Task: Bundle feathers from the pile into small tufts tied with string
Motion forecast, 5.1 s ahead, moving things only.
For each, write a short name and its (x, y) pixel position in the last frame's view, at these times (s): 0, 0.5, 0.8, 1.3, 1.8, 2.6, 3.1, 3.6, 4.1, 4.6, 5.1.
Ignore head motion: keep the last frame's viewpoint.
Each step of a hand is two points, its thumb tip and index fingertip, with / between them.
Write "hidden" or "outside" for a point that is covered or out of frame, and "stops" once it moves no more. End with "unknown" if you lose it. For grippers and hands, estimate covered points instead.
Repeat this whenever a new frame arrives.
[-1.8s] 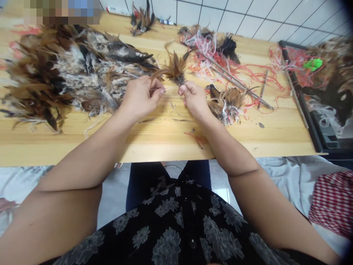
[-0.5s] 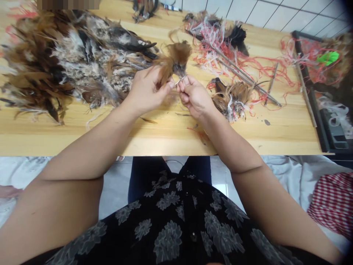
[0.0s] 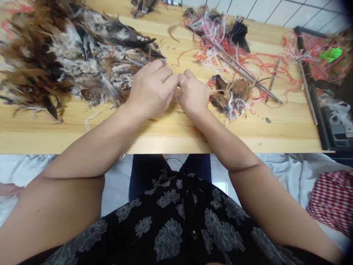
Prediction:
brown feather tuft with white string: (172, 63) (167, 68) (176, 56) (175, 56) (175, 59) (173, 58) (175, 56) (175, 56) (175, 55) (176, 54) (180, 65)
left hand: (180, 84)/(169, 91) (174, 78)/(165, 81) (177, 76)/(164, 77) (176, 83)/(166, 79) (172, 83)/(170, 80) (173, 98)/(175, 84) (173, 82)/(168, 70) (172, 83)/(170, 77) (175, 76)/(170, 68) (169, 71)/(174, 73) (175, 81)/(173, 76)
right hand: (182, 83)/(175, 87) (164, 85)/(176, 93) (166, 81)/(176, 89) (162, 82)/(174, 88) (165, 85)/(176, 89) (165, 87)/(173, 88) (169, 81)/(177, 88) (169, 83)/(177, 87) (167, 84)/(176, 88) (167, 83)/(174, 87) (167, 86)/(174, 88)

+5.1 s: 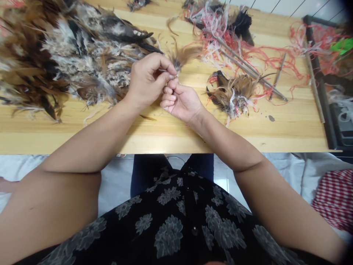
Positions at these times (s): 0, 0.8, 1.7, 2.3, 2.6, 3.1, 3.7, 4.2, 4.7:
brown feather tuft with white string: (179, 60) (173, 59) (178, 64) (176, 74) (177, 88) (175, 83) (175, 83) (179, 90) (180, 90)
left hand: (174, 78)/(172, 73) (174, 70)/(165, 69) (184, 78)/(169, 78) (184, 81)/(169, 78) (180, 86)/(167, 84) (176, 87)/(168, 87) (178, 86)/(168, 87) (176, 92)/(169, 91) (171, 92)/(166, 91)

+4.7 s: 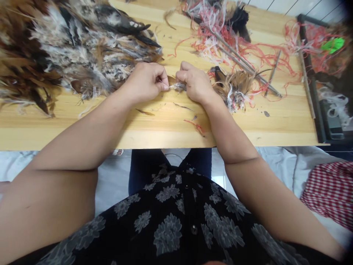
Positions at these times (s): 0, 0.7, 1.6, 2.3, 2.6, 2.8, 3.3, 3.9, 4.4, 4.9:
brown feather tuft with white string: (178, 85) (177, 86) (178, 91) (187, 94) (182, 88) (176, 86) (176, 88) (174, 78) (173, 69) (174, 73)
left hand: (169, 88)/(164, 86) (175, 76)/(163, 76) (177, 89)/(169, 86) (176, 82)/(163, 79) (174, 73)/(158, 70) (174, 71)/(158, 68) (176, 80)/(166, 77) (177, 86)/(170, 84) (182, 82)/(168, 79) (181, 83)/(167, 79)
right hand: (179, 82)/(178, 88) (179, 82)/(175, 87) (177, 87)/(176, 92) (178, 75)/(177, 83) (179, 73)/(172, 80) (177, 75)/(169, 80) (178, 79)/(172, 84) (173, 78)/(168, 81) (163, 77)/(170, 78) (172, 85)/(170, 82)

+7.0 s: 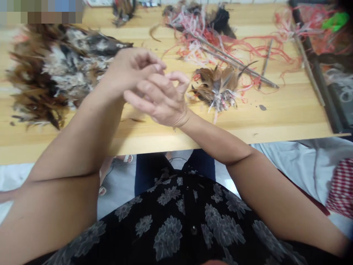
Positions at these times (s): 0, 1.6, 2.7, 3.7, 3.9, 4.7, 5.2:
small bunch of brown and grey feathers: hidden (145, 91) (147, 95) (145, 85) (146, 83) (134, 66) (139, 68)

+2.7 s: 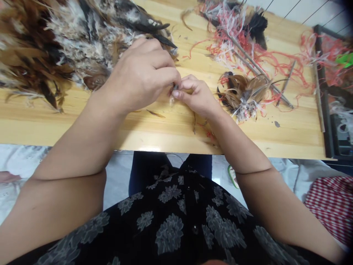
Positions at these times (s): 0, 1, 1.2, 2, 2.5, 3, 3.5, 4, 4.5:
small bunch of brown and grey feathers: (174, 90) (174, 77) (174, 76) (170, 55) (174, 57) (177, 63) (190, 52) (189, 53) (186, 57)
left hand: (173, 81)/(179, 82) (180, 70)/(168, 69) unknown
right hand: (161, 90)/(172, 99) (162, 83)/(173, 88) (163, 81)/(174, 90) (162, 78)/(176, 86) (166, 77)/(174, 86) (167, 76)/(177, 87) (178, 66)/(183, 83) (178, 66)/(182, 84) (174, 69)/(177, 85)

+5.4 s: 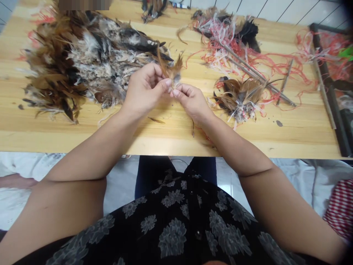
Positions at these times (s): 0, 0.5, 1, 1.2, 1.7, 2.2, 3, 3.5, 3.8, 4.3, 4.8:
small bunch of brown and grey feathers: (174, 74) (176, 74) (174, 77) (171, 74) (177, 75) (177, 73) (164, 84) (164, 85) (169, 76) (176, 74) (177, 72)
left hand: (180, 81)/(163, 82) (182, 86)/(170, 84) (181, 89)/(169, 89) (181, 85)/(166, 87) (120, 65)/(117, 61) (123, 84)/(123, 85) (167, 95)/(167, 96) unknown
right hand: (159, 86)/(172, 97) (165, 86)/(173, 95) (170, 91)/(172, 96) (164, 87)/(170, 98) (168, 81)/(174, 98) (169, 80)/(172, 97) (162, 89)/(163, 96) (153, 108)/(160, 104) (165, 87)/(169, 97) (169, 82)/(174, 96) (170, 80)/(172, 95)

